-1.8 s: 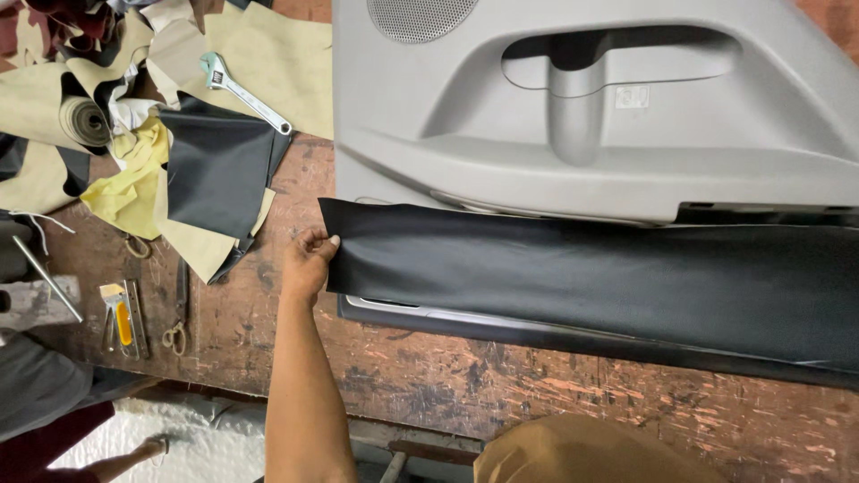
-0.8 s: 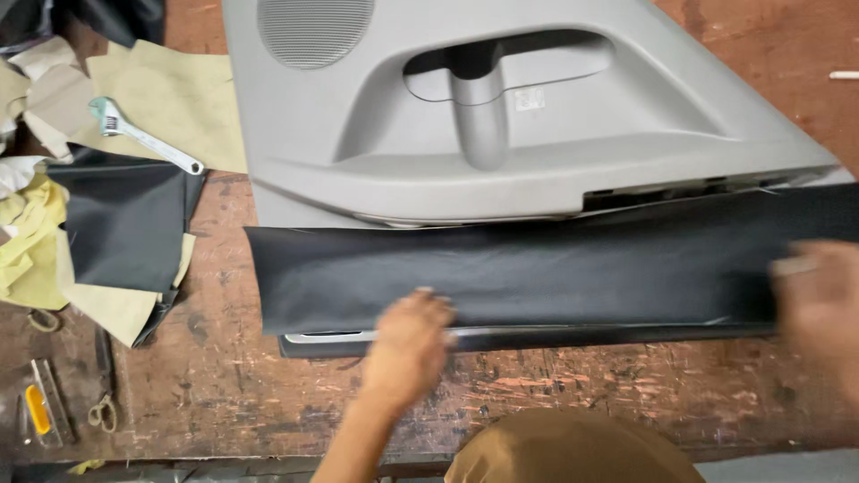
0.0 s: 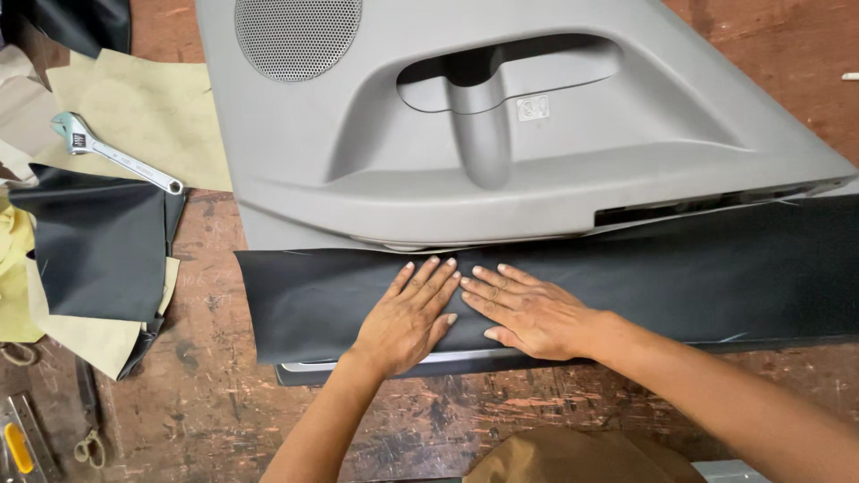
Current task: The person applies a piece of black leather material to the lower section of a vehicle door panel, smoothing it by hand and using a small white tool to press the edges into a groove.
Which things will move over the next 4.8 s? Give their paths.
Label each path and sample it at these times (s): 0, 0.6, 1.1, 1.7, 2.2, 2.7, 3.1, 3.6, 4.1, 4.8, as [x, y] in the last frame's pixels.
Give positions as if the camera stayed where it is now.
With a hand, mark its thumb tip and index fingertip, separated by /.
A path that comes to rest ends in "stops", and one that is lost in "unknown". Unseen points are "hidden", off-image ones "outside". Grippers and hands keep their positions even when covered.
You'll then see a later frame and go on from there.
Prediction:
long black leather strip: [577, 288] [522, 303] [520, 297] [541, 284] [588, 274] [619, 268] [604, 281] [596, 279] [601, 279] [623, 285]
left hand: [453, 319]/[454, 274] [389, 323]/[380, 271] unknown
right hand: [491, 337]/[468, 293] [556, 313]/[530, 270] [705, 303]/[685, 252] outside outside [822, 266]/[851, 234] [794, 294]/outside [809, 298]/outside [782, 304]/outside [854, 293]/outside

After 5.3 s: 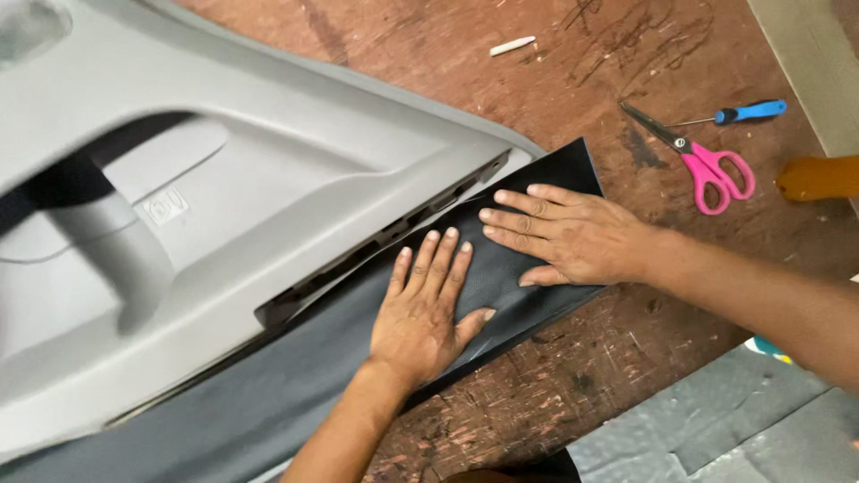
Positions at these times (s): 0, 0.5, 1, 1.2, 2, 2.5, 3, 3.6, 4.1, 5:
long black leather strip: [275, 400] [270, 406] [290, 417] [290, 414] [200, 448] outside outside outside outside outside
left hand: [492, 313]/[464, 245] [442, 394]/[406, 331] [375, 444]/[310, 393] [303, 442]/[244, 406] outside outside outside outside outside outside
right hand: [523, 284]/[489, 229] [499, 333]/[443, 300] [376, 397]/[327, 371] [365, 400]/[313, 374] outside outside outside outside outside outside

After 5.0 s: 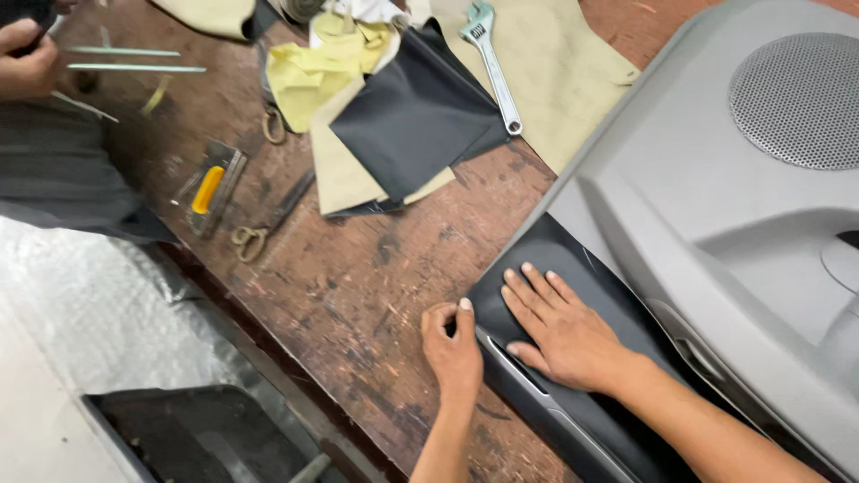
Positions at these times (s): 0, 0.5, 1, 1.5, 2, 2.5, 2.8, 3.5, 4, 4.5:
long black leather strip: [711, 449] outside outside outside outside outside outside outside outside outside
left hand: [464, 308]/[460, 314] [471, 311]/[461, 311] [622, 345]/[578, 308] [609, 309]/[549, 278] [530, 245]/[496, 232] [550, 242]/[519, 248] [545, 238]/[515, 246] [540, 232]/[512, 237] [537, 239]/[510, 242] [548, 244]/[518, 244]
right hand: [511, 349]/[507, 288] [622, 467]/[624, 401] outside/[693, 470] outside outside [528, 340]/[533, 288] [577, 371]/[579, 317] [523, 359]/[517, 304] [514, 383]/[504, 323] [523, 339]/[535, 287]

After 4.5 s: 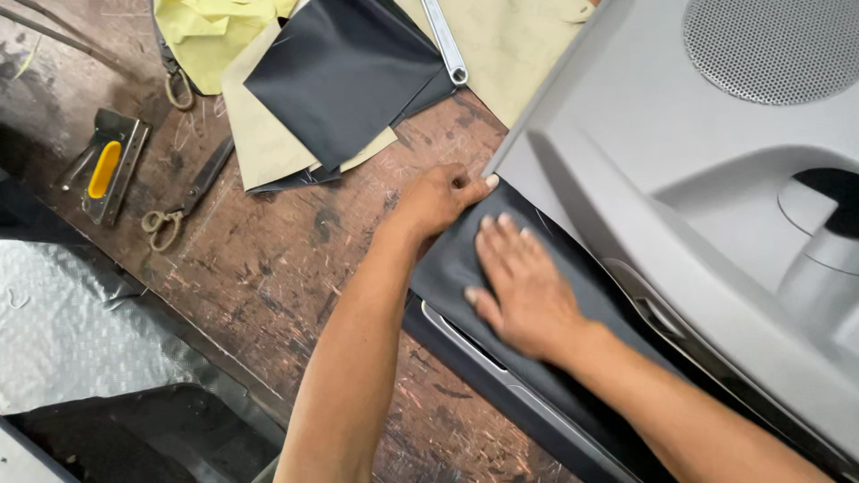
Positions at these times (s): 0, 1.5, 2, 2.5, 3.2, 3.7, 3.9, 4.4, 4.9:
long black leather strip: [698, 436] outside outside outside outside outside outside outside outside
left hand: [493, 185]/[465, 191] [603, 278]/[585, 243] unknown
right hand: [476, 288]/[483, 232] [592, 362]/[609, 306] outside outside outside outside outside outside outside

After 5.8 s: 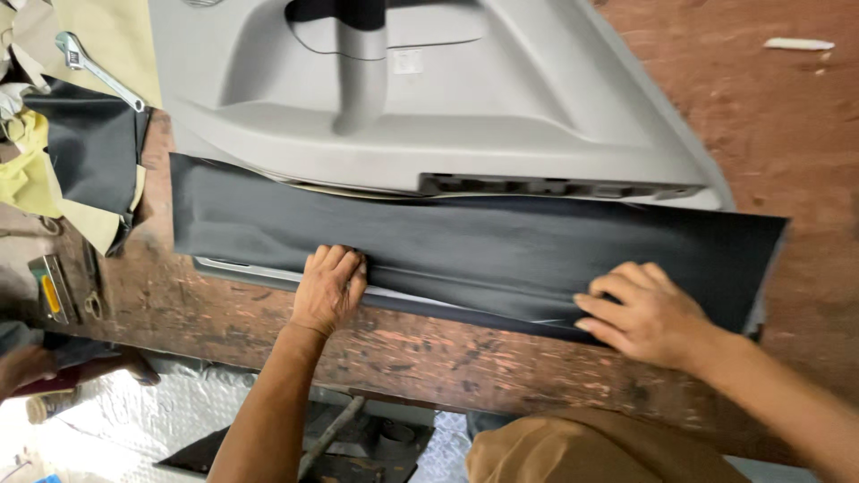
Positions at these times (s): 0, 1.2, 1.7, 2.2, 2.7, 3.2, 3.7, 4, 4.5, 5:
long black leather strip: [436, 248] [409, 242] [428, 237] [435, 249] [450, 241] [442, 242] [435, 243] [428, 244] [413, 247] [391, 245]
right hand: [586, 329]/[581, 302] [602, 310]/[613, 303] [730, 353]/[737, 327] [751, 331]/[765, 312] [753, 335]/[783, 296] [747, 293]/[780, 252] [737, 279]/[765, 237] [739, 277]/[762, 235] [652, 244]/[669, 206] [660, 246]/[691, 211]

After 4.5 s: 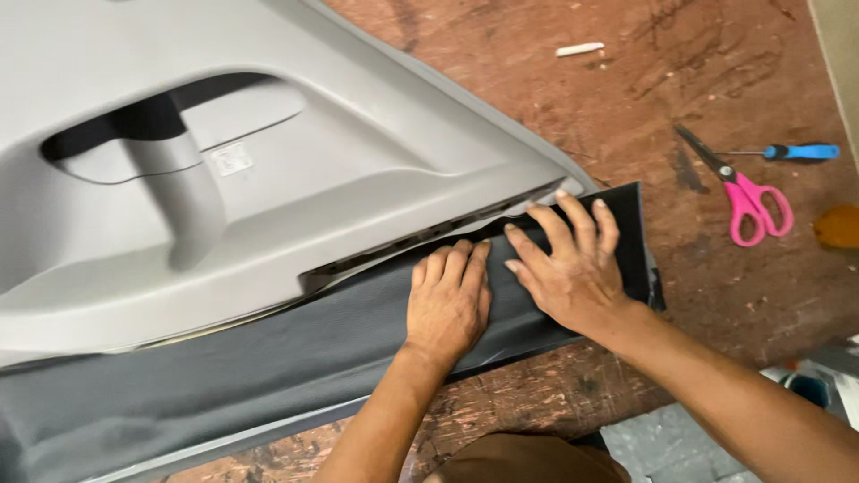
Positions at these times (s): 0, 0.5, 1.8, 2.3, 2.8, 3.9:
long black leather strip: [295, 360] [269, 369] [282, 365] [210, 405] [242, 390] outside
left hand: [485, 280]/[485, 240] [459, 291]/[455, 251] [174, 384]/[169, 344] [61, 420]/[52, 384] outside outside

